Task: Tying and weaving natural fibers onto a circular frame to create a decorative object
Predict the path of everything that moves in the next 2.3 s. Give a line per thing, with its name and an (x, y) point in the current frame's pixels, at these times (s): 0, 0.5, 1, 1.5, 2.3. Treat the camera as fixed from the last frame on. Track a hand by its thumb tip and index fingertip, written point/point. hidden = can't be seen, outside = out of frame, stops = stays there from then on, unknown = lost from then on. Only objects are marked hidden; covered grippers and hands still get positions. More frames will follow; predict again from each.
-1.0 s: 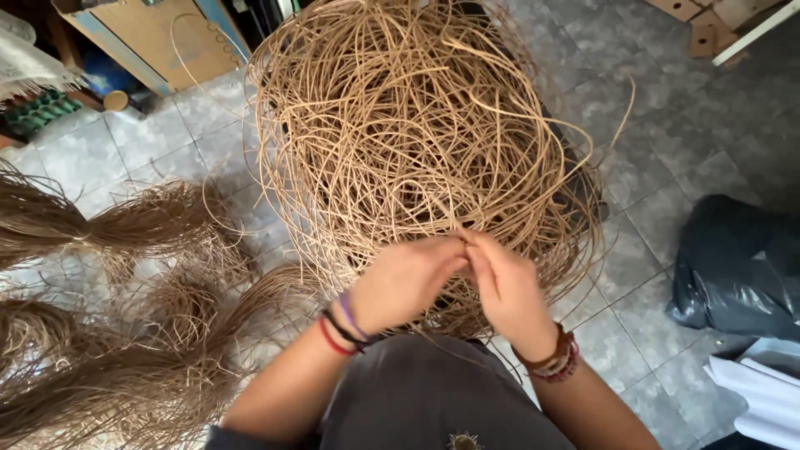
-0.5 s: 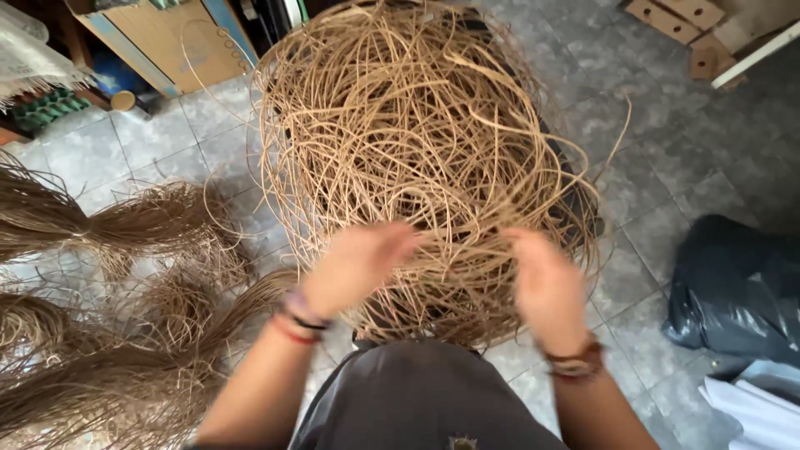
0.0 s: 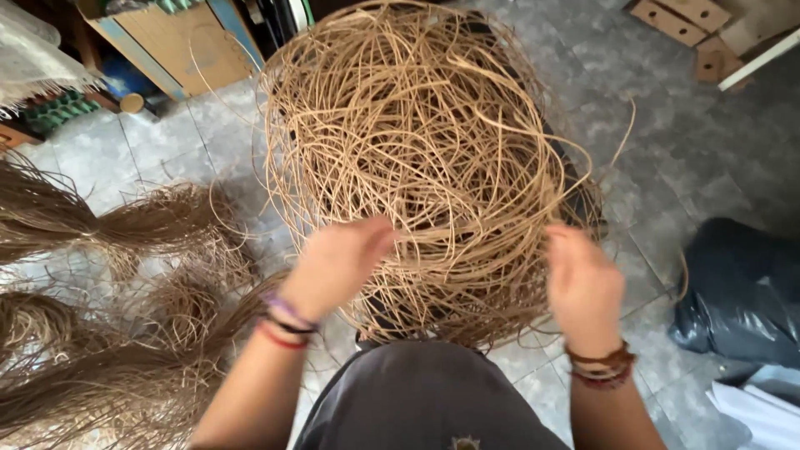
long tan fiber strand: (472, 230) (454, 257) (469, 256) (488, 269) (473, 239)
left hand: (396, 234)/(388, 247) (450, 278)/(446, 292) (469, 273)/(462, 274) (434, 260)/(421, 270) (469, 238)/(462, 229)
right hand: (555, 245)/(546, 233) (471, 270)/(462, 260) (479, 264)/(466, 253) (559, 262)/(538, 251) (484, 248)/(474, 250)

